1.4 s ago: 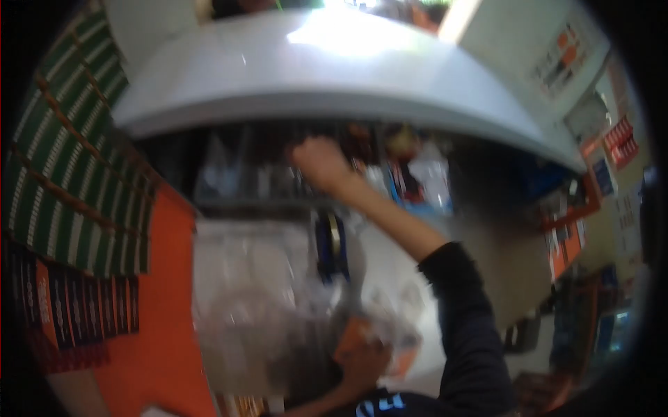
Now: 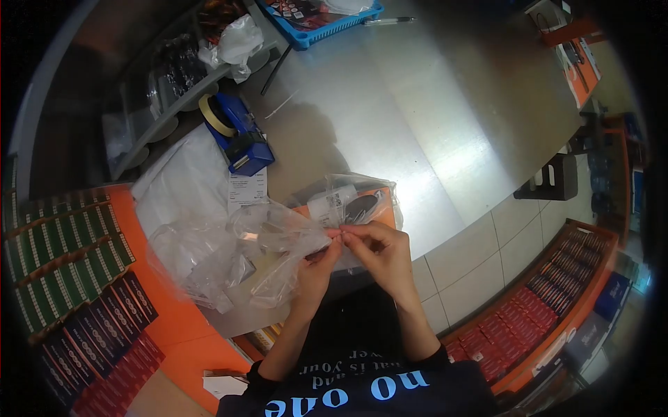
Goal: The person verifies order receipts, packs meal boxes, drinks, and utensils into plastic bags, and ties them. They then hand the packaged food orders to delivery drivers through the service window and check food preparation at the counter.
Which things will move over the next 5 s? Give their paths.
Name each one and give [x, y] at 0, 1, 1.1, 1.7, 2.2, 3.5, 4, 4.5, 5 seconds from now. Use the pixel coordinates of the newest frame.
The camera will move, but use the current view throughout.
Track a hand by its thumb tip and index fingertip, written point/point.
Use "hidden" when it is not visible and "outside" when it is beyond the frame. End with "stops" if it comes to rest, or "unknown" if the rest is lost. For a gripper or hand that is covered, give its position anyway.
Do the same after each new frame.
empty clear plastic bag: hidden hidden hidden hidden [188, 252] outside outside [294, 382] outside

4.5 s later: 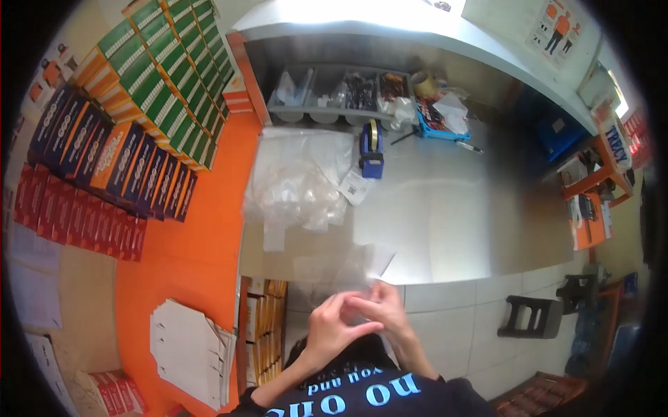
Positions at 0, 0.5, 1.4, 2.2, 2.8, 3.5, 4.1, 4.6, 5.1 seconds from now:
empty clear plastic bag: [350, 284] [405, 296] [438, 248] [453, 245] [467, 223] [439, 189] hidden hidden hidden
black and white marker pen: [470, 147] [470, 147] [470, 147] [470, 147] [470, 147] hidden hidden outside outside
left hand: [368, 309]/[348, 291] [407, 334]/[402, 326] [416, 256]/[416, 253] [420, 276]/[414, 269] [404, 231]/[403, 229] [399, 201]/[383, 191] outside outside outside
right hand: [351, 298]/[368, 300] [404, 332]/[416, 313] [446, 217]/[445, 207] [484, 226]/[479, 215] [511, 207]/[500, 196] [459, 154]/[457, 148] [325, 335]/[314, 330] outside outside

